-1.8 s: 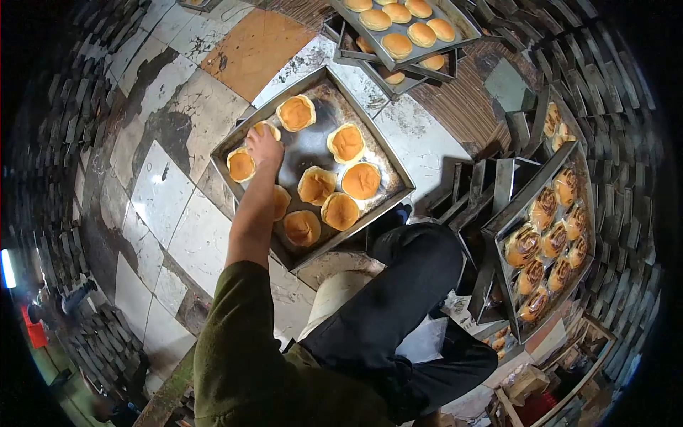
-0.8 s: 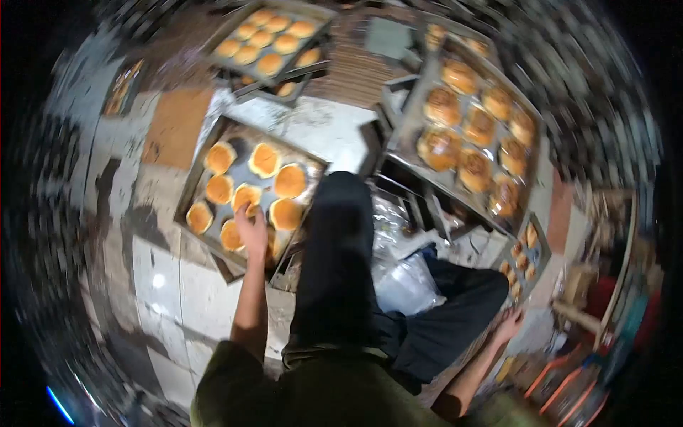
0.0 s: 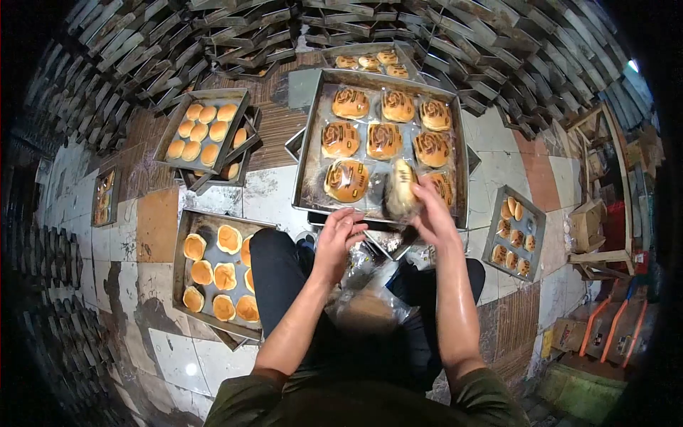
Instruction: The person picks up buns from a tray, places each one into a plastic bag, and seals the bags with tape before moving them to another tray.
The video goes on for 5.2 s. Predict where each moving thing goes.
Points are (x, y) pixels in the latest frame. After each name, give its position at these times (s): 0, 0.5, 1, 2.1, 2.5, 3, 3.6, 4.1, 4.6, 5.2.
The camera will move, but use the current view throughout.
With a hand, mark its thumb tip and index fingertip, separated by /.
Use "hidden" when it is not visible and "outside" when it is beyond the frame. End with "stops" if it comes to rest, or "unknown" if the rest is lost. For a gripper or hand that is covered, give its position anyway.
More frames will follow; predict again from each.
round golden bun: (401, 189) (380, 233) (369, 205) (394, 186) (394, 200) stops
round golden bun: (440, 189) (440, 189) (440, 189) (440, 189) (440, 189) (432, 188) (382, 251) (358, 246) (350, 249) (424, 202)
clear printed plastic bag: (401, 189) (381, 233) (369, 205) (403, 189) (457, 230) hidden hidden hidden hidden hidden
clear printed plastic bag: (440, 189) (440, 189) (440, 189) (440, 189) (440, 189) (432, 188) (382, 252) (358, 248) (356, 254) (428, 207)
left hand: (349, 217)/(355, 210) (369, 213)/(378, 205) (339, 179)/(352, 177) (371, 157)/(365, 156) (350, 196)/(342, 205) (345, 265)/(341, 264) (361, 223)/(374, 215) (325, 213)/(340, 221) (331, 209)/(337, 215) (404, 176)/(393, 184)
right hand: (410, 188)/(410, 175) (403, 210)/(402, 192) (445, 182)/(437, 176) (452, 199)/(447, 206) (483, 237)/(483, 245) (421, 190)/(450, 166) (416, 244)/(414, 216) (440, 247)/(435, 247) (413, 250)/(408, 260) (467, 217)/(463, 225)

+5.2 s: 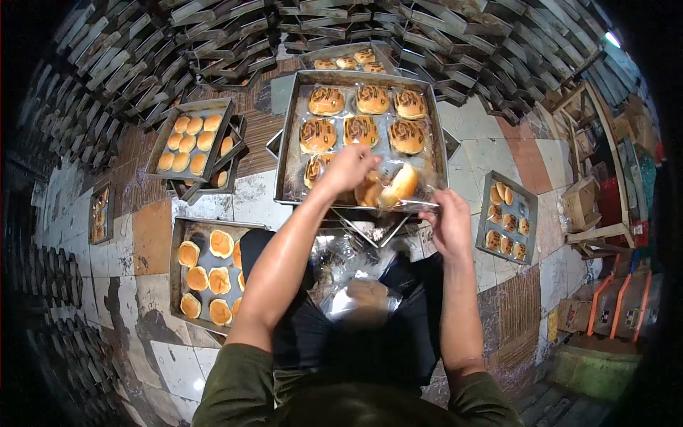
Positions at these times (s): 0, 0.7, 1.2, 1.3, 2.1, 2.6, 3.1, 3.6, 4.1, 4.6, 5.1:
round golden bun: (400, 185) (414, 191) stops
round golden bun: (319, 171) (328, 169) (328, 197) (334, 207) (310, 276) hidden hidden hidden (313, 268) (319, 288) (311, 201)
clear printed plastic bag: (403, 188) (506, 231) hidden hidden hidden hidden hidden hidden hidden hidden hidden
clear printed plastic bag: (319, 171) (328, 169) (327, 197) (332, 208) (306, 278) hidden hidden hidden (311, 272) (311, 299) (298, 202)
left hand: (376, 160)/(366, 169) (347, 179)/(322, 149) (307, 185)/(339, 176) (309, 192)/(345, 182) (300, 238)/(319, 208) (324, 275)/(322, 270) (332, 285)/(326, 279) (329, 276)/(327, 271) (300, 273)/(297, 267) (303, 264)/(312, 258) (269, 182)/(288, 185)
right hand: (442, 192)/(438, 200) (510, 240)/(512, 240) (483, 217)/(484, 217) (445, 197)/(442, 192) (347, 244)/(350, 230) (385, 271)/(387, 270) (429, 239)/(430, 236) (424, 237)/(425, 235) (359, 263)/(353, 241) (335, 266)/(339, 261) (358, 186)/(363, 191)

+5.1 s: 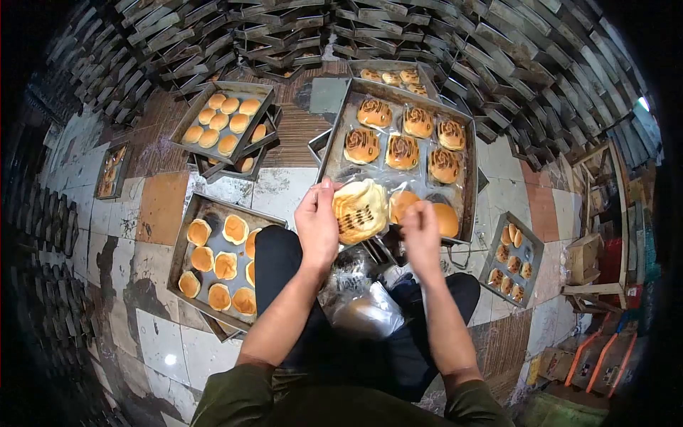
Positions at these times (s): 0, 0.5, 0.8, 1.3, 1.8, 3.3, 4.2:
round golden bun: (359, 210) (369, 210) (380, 200) (353, 111) (354, 103) (365, 197) (365, 197)
round golden bun: (361, 145) (361, 145) (361, 145) (361, 145) (361, 145) (365, 271) (344, 244)
clear printed plastic bag: (359, 210) (369, 210) (380, 203) (378, 204) (512, 272) hidden hidden
clear printed plastic bag: (361, 145) (361, 145) (361, 145) (361, 145) (361, 145) (365, 269) (346, 239)
left hand: (326, 182)/(343, 190) (346, 183)/(332, 189) (373, 182)/(359, 189) (328, 186)/(314, 196) (355, 96)/(340, 92) (337, 264)/(375, 246) (322, 205)/(332, 211)
right hand: (407, 206)/(409, 211) (406, 190)/(398, 200) (410, 187)/(405, 196) (450, 217)/(448, 220) (518, 295)/(516, 298) (384, 257)/(382, 238) (407, 259)/(405, 254)

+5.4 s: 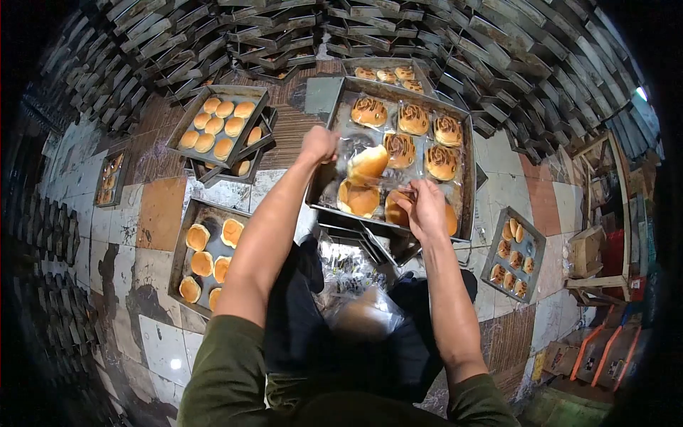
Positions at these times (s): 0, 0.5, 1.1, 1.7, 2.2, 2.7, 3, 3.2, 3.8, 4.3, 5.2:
round golden bun: (368, 163) (351, 174) (372, 178) (360, 151) stops
round golden bun: (413, 118) (413, 118) (413, 118) (413, 118) (415, 124) (368, 253) (356, 284) (350, 252) (394, 239) (416, 141) (401, 145)
clear printed plastic bag: (366, 165) (400, 200) (514, 264) hidden hidden hidden hidden hidden hidden hidden hidden
clear printed plastic bag: (413, 118) (413, 118) (413, 118) (413, 118) (415, 124) (369, 255) (357, 286) (350, 253) (402, 239) (418, 145) (484, 298)
left hand: (341, 136)/(334, 148) (326, 137)/(314, 132) (376, 165)/(369, 147) (369, 120)/(366, 117) (419, 146)/(393, 123) (338, 230)/(393, 222) (338, 241)/(361, 245) (322, 221)/(339, 225) (367, 189)/(370, 192) (395, 109)/(388, 116) (417, 160)/(405, 139)
right hand: (416, 179)/(410, 183) (465, 189)/(466, 196) (530, 292)/(526, 294) (442, 331)/(441, 339) (489, 308)/(501, 314) (409, 238)/(405, 219) (386, 268)/(388, 263) (445, 247)/(438, 246) (443, 219)/(433, 234) (465, 153)/(458, 154) (476, 327)/(477, 331)

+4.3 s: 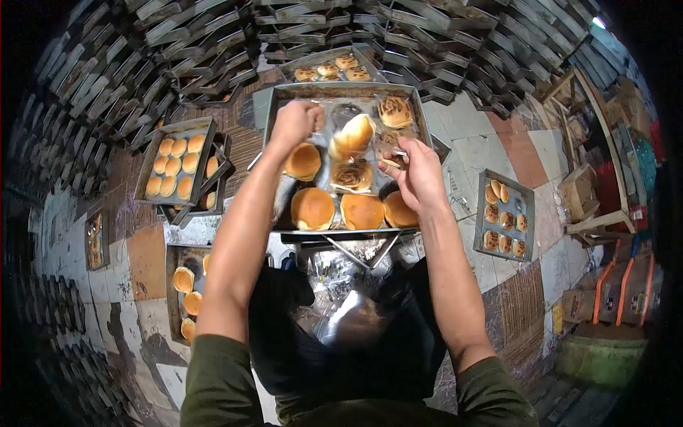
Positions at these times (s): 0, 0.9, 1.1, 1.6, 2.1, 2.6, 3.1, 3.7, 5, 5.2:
round golden bun: (351, 175) (351, 175) (356, 174) (354, 180) (319, 288) (292, 278) (294, 276) (298, 282) (335, 103) (335, 106)
clear printed plastic bag: (355, 141) (477, 274) (460, 280) hidden hidden hidden hidden hidden hidden hidden
clear printed plastic bag: (351, 175) (351, 175) (356, 174) (354, 180) (318, 290) (289, 282) (293, 284) (294, 287) (344, 99) (345, 99)
left hand: (319, 110)/(315, 119) (364, 154)/(347, 135) (375, 184)/(351, 148) (365, 175)/(355, 156) (301, 265)/(318, 255) (274, 256)/(293, 250) (268, 257)/(284, 247) (257, 261)/(277, 254) (353, 84)/(376, 82) (342, 82)/(364, 74)
right hand: (402, 139)/(393, 142) (476, 305)/(477, 309) (454, 308)/(455, 313) (472, 252)/(468, 245) (314, 308)/(306, 295) (298, 313)/(293, 304) (319, 335)/(319, 332) (312, 311)/(311, 297) (398, 65)/(387, 66) (402, 53)/(389, 54)

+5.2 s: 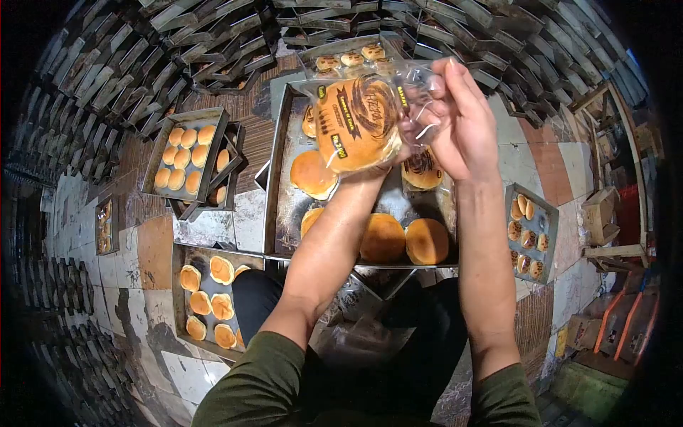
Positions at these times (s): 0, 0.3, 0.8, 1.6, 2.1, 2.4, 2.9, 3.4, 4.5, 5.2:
round golden bun: (357, 123) (366, 103) (361, 117) (361, 117) (361, 117) (361, 117) (361, 117) (361, 117) (364, 112) (383, 121)
round golden bun: (309, 122) (309, 122) (309, 122) (324, 294) (317, 364) (285, 340) (347, 346) (330, 219) (324, 107) (324, 107)
clear printed plastic bag: (371, 117) (384, 105) (481, 93) hidden hidden hidden hidden hidden hidden hidden
clear printed plastic bag: (309, 122) (309, 122) (309, 122) (321, 302) (309, 373) (274, 354) (337, 365) (327, 251) (497, 317) hidden
left hand: (368, 92)/(398, 83) (361, 92)/(369, 93) (315, 83)/(311, 89) (271, 308)/(317, 276) (290, 343)/(308, 339) (243, 342)/(260, 334) (308, 338)/(304, 324) (315, 201)/(314, 212) (368, 107)/(360, 107) (441, 173)/(426, 144)
right hand: (457, 68)/(439, 67) (440, 91)/(429, 99) (511, 117)/(507, 117) (499, 284)/(503, 269) (319, 353)/(325, 349) (376, 339)/(373, 339) (360, 375)/(364, 388) (391, 245)/(386, 261) (503, 336)/(498, 342) (479, 326)/(490, 336)

